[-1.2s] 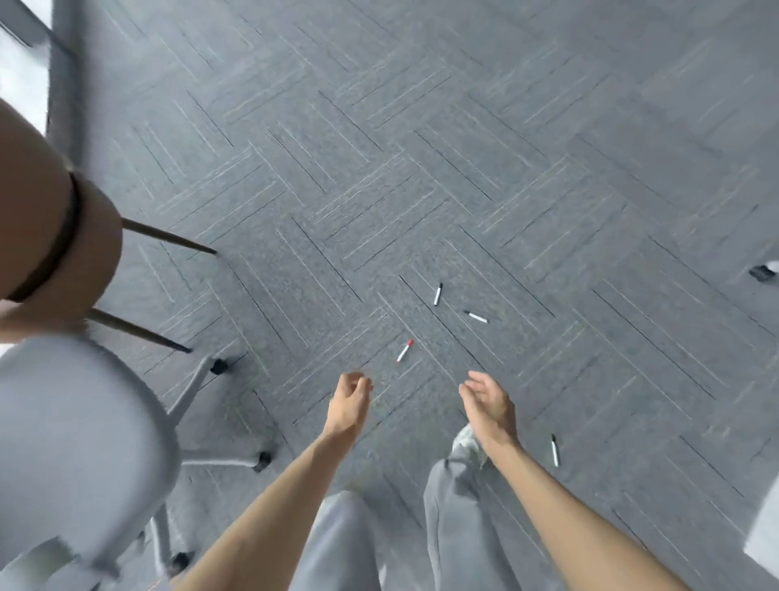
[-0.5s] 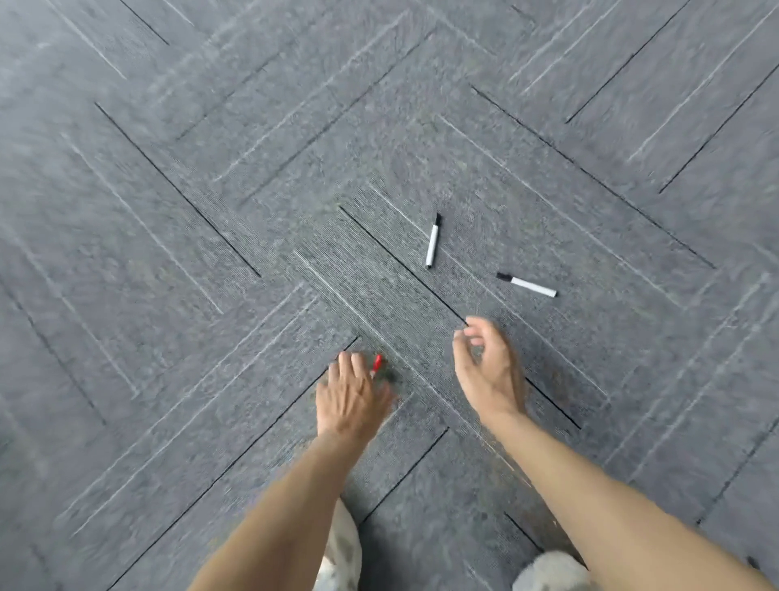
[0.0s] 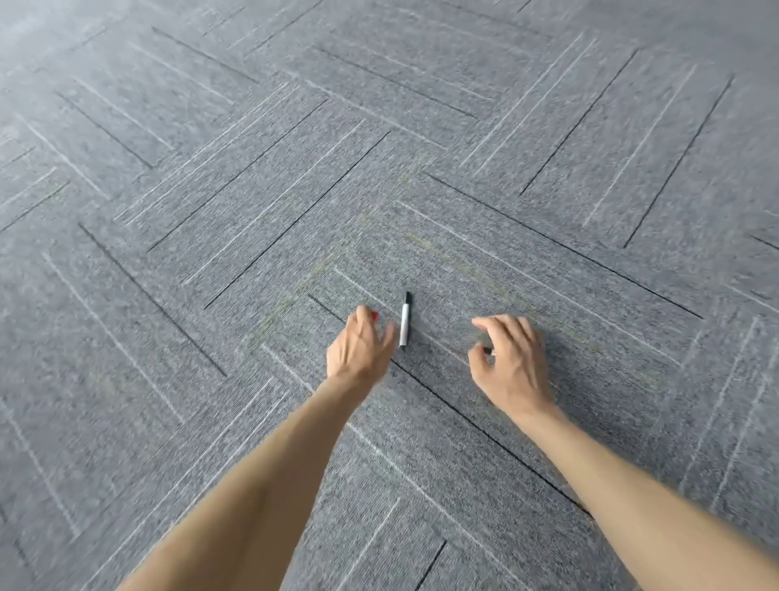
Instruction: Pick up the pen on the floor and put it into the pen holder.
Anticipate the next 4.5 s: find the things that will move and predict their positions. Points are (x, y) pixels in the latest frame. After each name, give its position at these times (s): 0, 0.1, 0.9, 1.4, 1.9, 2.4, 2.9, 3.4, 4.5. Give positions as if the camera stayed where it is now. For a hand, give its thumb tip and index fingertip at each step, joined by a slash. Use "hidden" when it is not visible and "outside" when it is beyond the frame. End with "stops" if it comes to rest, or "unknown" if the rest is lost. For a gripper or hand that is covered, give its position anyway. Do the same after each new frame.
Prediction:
white marker with red cap: (370, 324) (380, 330) (490, 388) (651, 565) outside hidden hidden hidden hidden
white marker with black cap: (405, 319) (405, 319) (513, 392) (711, 587) outside hidden hidden hidden hidden
white marker with black cap: (491, 351) (491, 351) (679, 469) outside outside hidden hidden hidden hidden
left hand: (389, 318)/(372, 320) (421, 308)/(391, 310) (525, 391)/(516, 402) outside/(704, 590) outside unknown
right hand: (477, 345)/(477, 327) (491, 362)/(495, 339) (670, 472)/(666, 461) outside outside unknown

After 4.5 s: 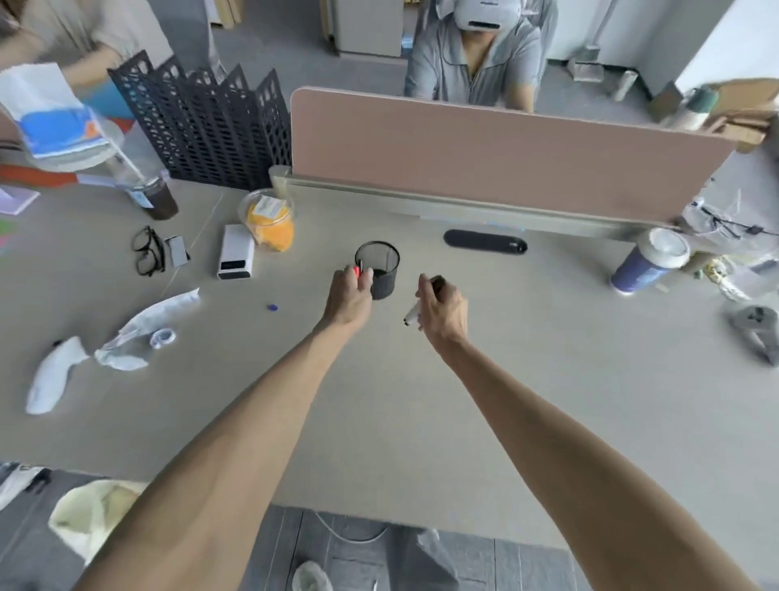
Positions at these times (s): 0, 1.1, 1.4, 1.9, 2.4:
white marker with red cap: (357, 275) (371, 262) stops
left hand: (368, 269)/(362, 287) (342, 239)/(348, 243) (344, 261)/(356, 264) (357, 290)/(364, 291) (391, 286)/(352, 244)
right hand: (424, 279)/(420, 304) (401, 244)/(397, 250) (409, 265)/(402, 269) (433, 296)/(424, 294) (432, 291)/(427, 285)

